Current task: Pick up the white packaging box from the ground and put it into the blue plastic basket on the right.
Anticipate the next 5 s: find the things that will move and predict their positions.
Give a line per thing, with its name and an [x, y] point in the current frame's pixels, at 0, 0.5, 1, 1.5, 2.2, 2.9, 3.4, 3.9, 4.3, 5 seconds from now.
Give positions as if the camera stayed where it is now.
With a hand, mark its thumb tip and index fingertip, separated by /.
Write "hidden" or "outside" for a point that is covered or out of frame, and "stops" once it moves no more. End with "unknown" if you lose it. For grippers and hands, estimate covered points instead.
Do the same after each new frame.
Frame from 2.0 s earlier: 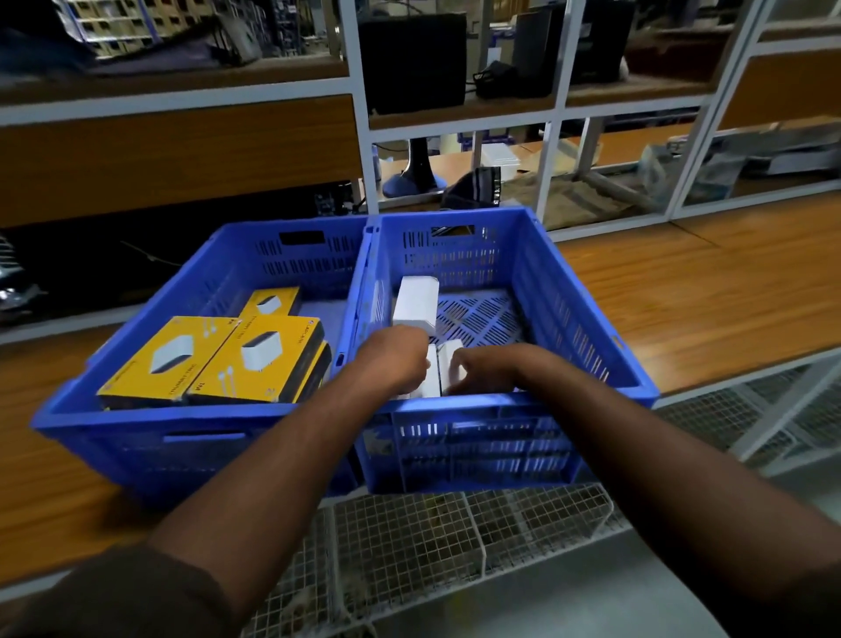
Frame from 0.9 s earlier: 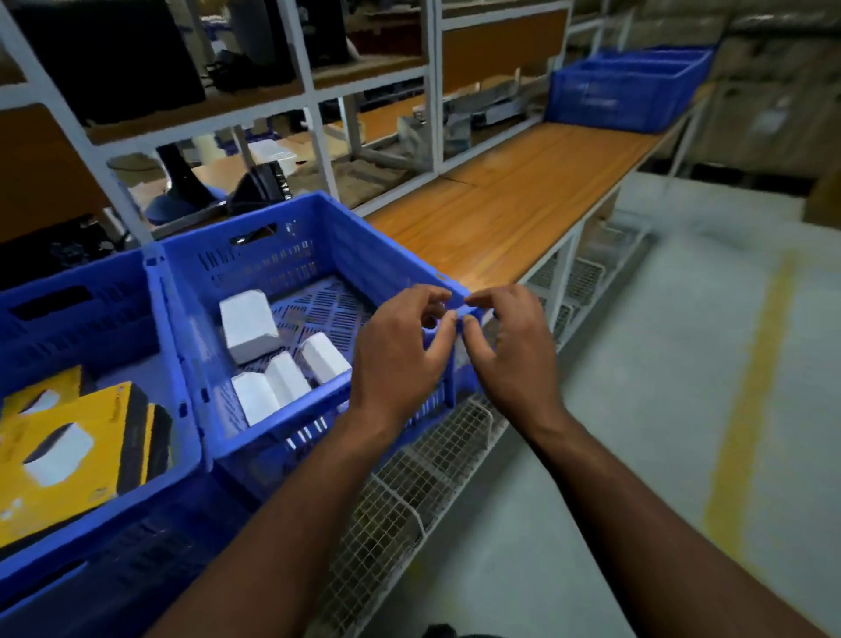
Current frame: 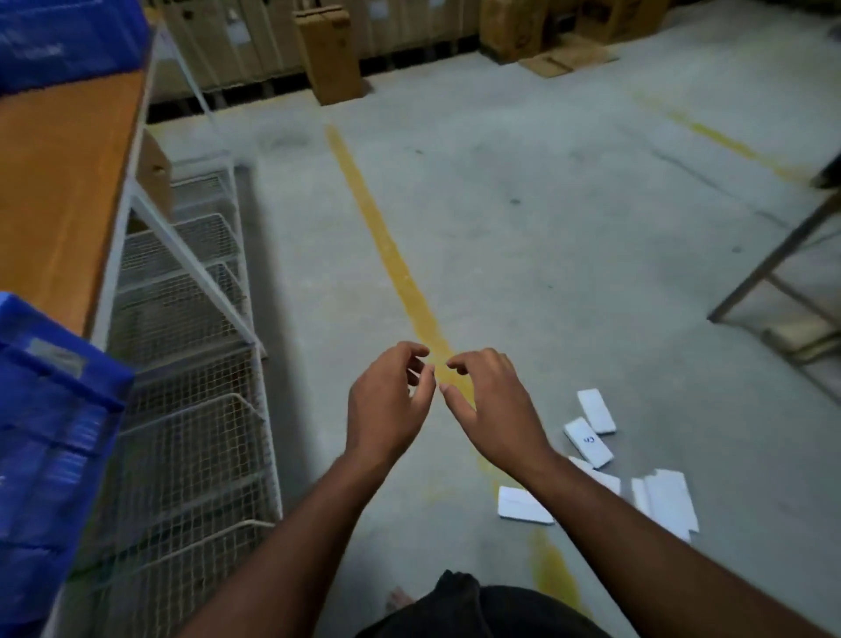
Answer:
white packaging box: [661, 502] [661, 502] [661, 502] [661, 502] [661, 502] [667, 495] [648, 501] [646, 502] [635, 489] [611, 494]
white packaging box: [679, 499] [679, 499] [679, 499] [679, 499] [679, 499] [679, 499] [673, 492] [666, 496] [656, 484] [628, 505]
left hand: [429, 365]/[427, 353] [677, 440]/[671, 427] [823, 438]/[817, 424] outside/[834, 381] [764, 439]/[744, 431] [670, 495]/[651, 493] [646, 492]/[632, 491] [646, 495]/[633, 494] [637, 481]/[627, 483] [633, 492]/[610, 495]
right hand: [446, 383]/[449, 366] [688, 460]/[688, 442] [830, 457]/[834, 442] outside [779, 438]/[776, 429] [668, 497]/[674, 491] [675, 494]/[690, 487] [667, 501]/[682, 498] [669, 484]/[668, 472] [639, 507]/[651, 501]

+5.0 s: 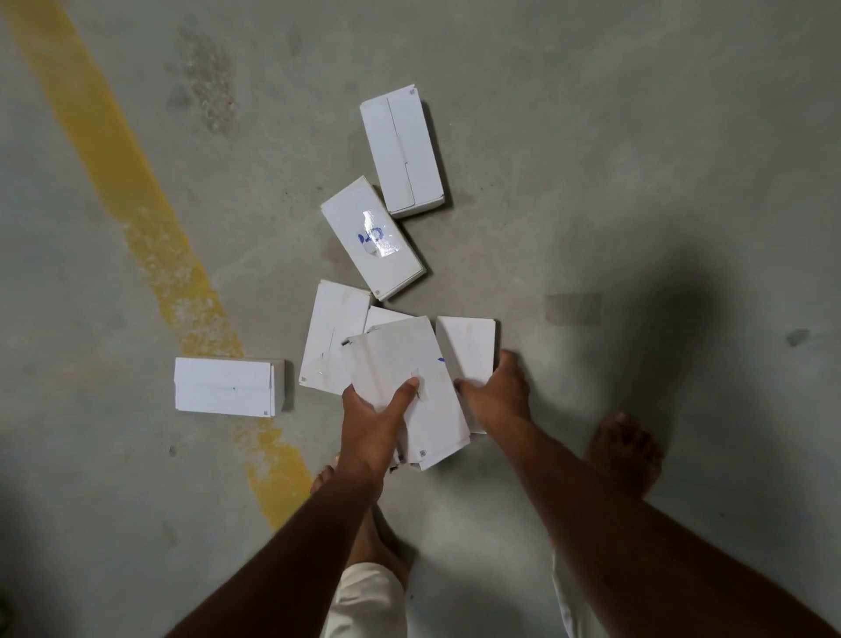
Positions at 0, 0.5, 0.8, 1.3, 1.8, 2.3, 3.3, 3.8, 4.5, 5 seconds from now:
white packaging box: [368, 379] [353, 377] [354, 380] [288, 357] hidden hidden hidden hidden hidden hidden
white packaging box: [417, 389] [408, 391] [409, 390] [373, 356] hidden hidden hidden hidden hidden hidden
white packaging box: [468, 360] [446, 351] [448, 353] [451, 329] hidden hidden hidden hidden hidden hidden
left hand: [411, 377]/[376, 374] [399, 383]/[370, 377] [398, 383]/[372, 377] [370, 352]/[324, 334] unknown
right hand: [454, 381]/[494, 358] [416, 365]/[463, 354] [424, 363]/[466, 357] [498, 234]/[476, 258] unknown

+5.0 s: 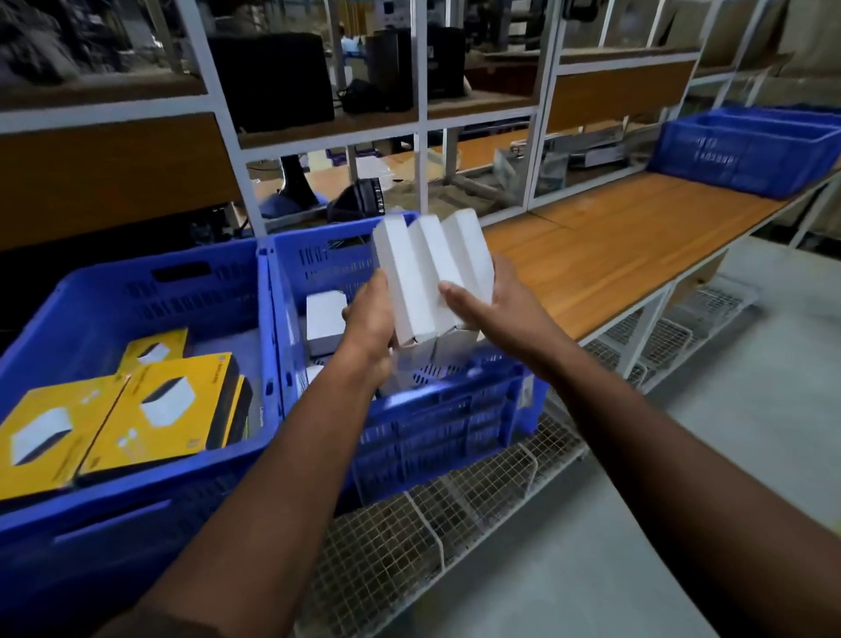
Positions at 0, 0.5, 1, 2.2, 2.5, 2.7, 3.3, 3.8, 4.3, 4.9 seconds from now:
white packaging box: [402, 283] [417, 338] [412, 356] [410, 359] [410, 359] [410, 359] hidden hidden hidden hidden
white packaging box: [436, 276] [441, 326] [435, 351] [436, 353] [436, 353] [436, 353] hidden hidden hidden hidden
white packaging box: [469, 263] [459, 303] [454, 340] [468, 347] [468, 347] [468, 347] hidden hidden hidden hidden
left hand: [389, 263]/[405, 283] [422, 334]/[427, 349] [423, 375]/[402, 357] [584, 399]/[590, 382] [606, 496]/[606, 452] [642, 610]/[647, 553] outside unknown
right hand: [443, 289]/[468, 263] [442, 336]/[468, 276] [446, 362]/[465, 360] [595, 403]/[591, 392] [634, 520]/[645, 496] outside/[698, 631] unknown

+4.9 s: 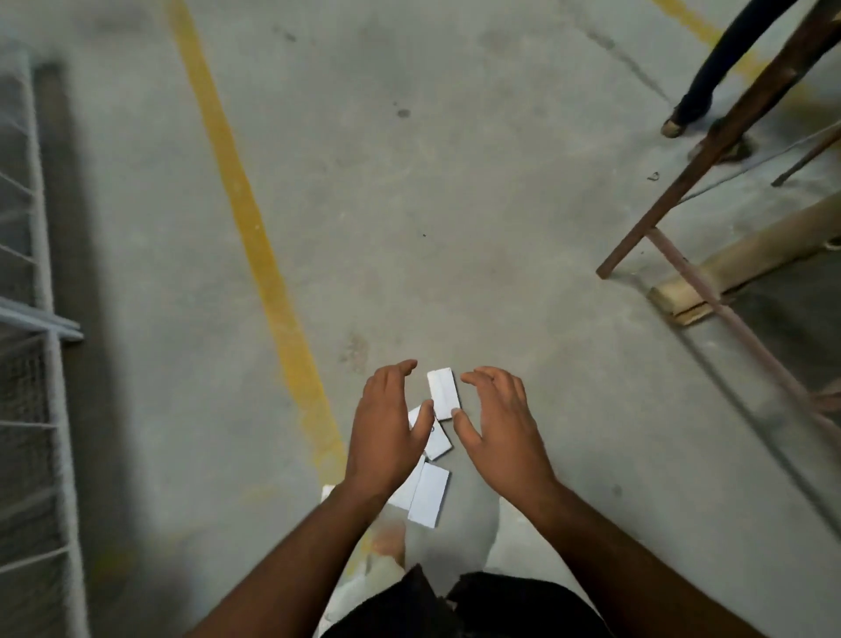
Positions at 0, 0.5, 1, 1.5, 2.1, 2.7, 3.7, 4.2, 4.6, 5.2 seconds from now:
white packaging box: [444, 393] [444, 393] [444, 393] [442, 389] [411, 429] [415, 440] [334, 439] [235, 510] outside outside
white box with blue lettering: [432, 437] [432, 437] [432, 437] [432, 437] [432, 437] [428, 425] [354, 416] [251, 451] outside outside
left hand: [427, 401]/[412, 364] [450, 378]/[438, 363] [436, 394]/[423, 388] [428, 408]/[416, 404] [410, 420]/[406, 427] [410, 437]/[411, 436] [320, 424]/[339, 419] [222, 476]/[249, 450] outside unknown
right hand: [458, 406]/[463, 374] [463, 363]/[462, 351] [436, 391]/[447, 377] [432, 404]/[451, 374] [426, 415]/[432, 400] [424, 427]/[433, 410] [355, 402]/[346, 400] [252, 419]/[251, 418] outside/[22, 615] outside

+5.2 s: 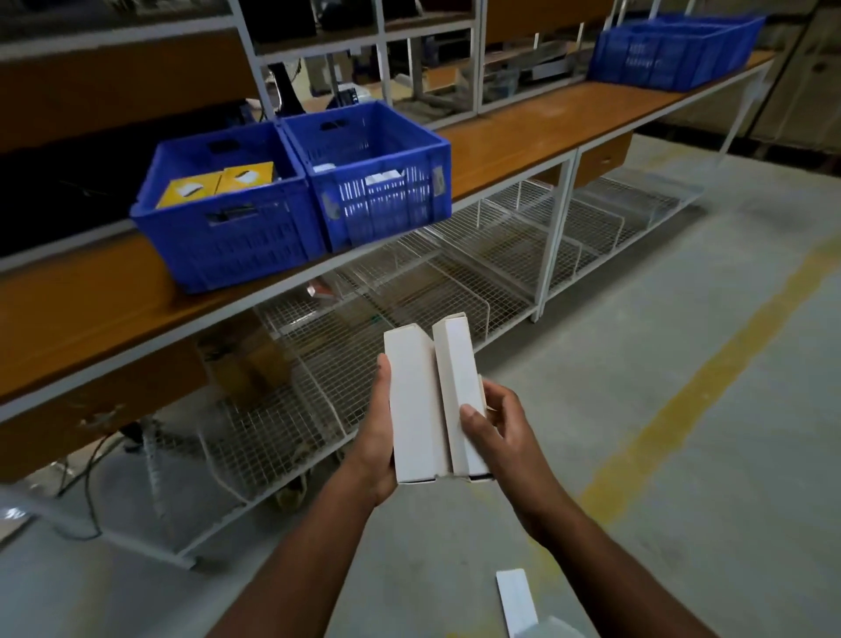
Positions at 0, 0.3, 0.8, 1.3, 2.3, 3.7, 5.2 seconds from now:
white packaging box: [415, 404] [373, 357] [359, 220] [367, 113] [373, 149] [380, 138] hidden
white box with blue lettering: [461, 393] [409, 347] [385, 214] [388, 108] [393, 137] [406, 133] hidden
left hand: [386, 362]/[437, 374] [358, 325]/[402, 334] [352, 203]/[379, 215] [365, 99]/[364, 121] [390, 141]/[372, 162] [470, 229]/[470, 212] outside
right hand: [463, 409]/[471, 381] [418, 351]/[426, 336] [386, 223]/[393, 215] [383, 120]/[397, 114] [391, 144]/[406, 151] [479, 231]/[485, 223] outside

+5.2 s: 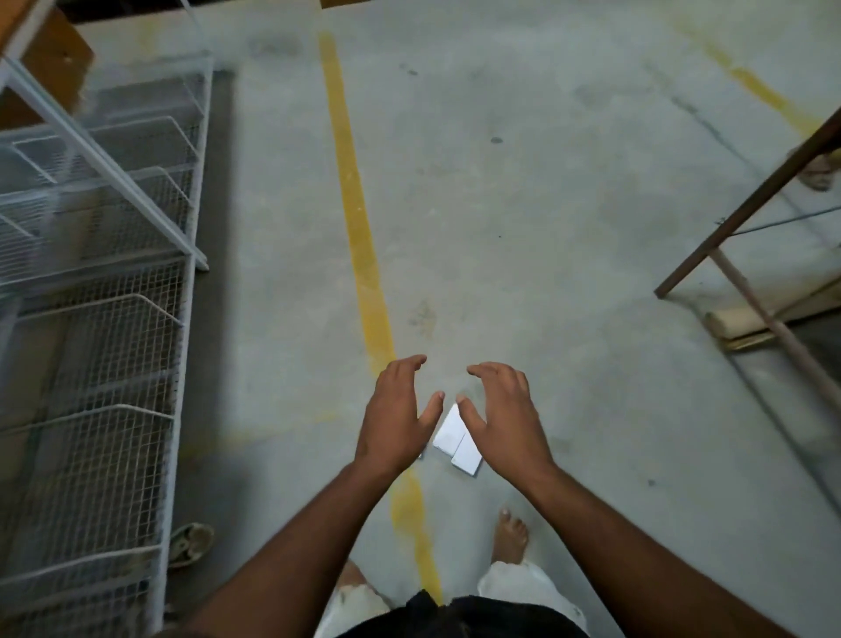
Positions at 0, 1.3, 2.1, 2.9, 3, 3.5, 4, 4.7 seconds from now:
white packaging box: [449, 429] [457, 421] [425, 430] [372, 469] [369, 468] [359, 428] [341, 404] [92, 447]
white packaging box: [468, 454] [473, 446] [440, 425] [377, 463] [375, 462] [373, 422] [360, 390] [141, 403]
white packaging box: hidden [386, 440] [386, 440] [392, 441] [393, 441] [381, 406] [372, 365] [212, 347]
left hand: [438, 391]/[421, 357] [462, 436]/[439, 418] [425, 417]/[428, 423] [377, 454]/[371, 465] [375, 452]/[367, 465] [358, 412]/[363, 419] [343, 377]/[345, 394] [129, 405]/[149, 390]
right hand: [463, 397]/[469, 370] [467, 447]/[482, 448] [447, 428]/[451, 417] [405, 453]/[401, 423] [403, 453]/[403, 422] [383, 411]/[388, 391] [383, 375]/[379, 351] [187, 386]/[193, 337]

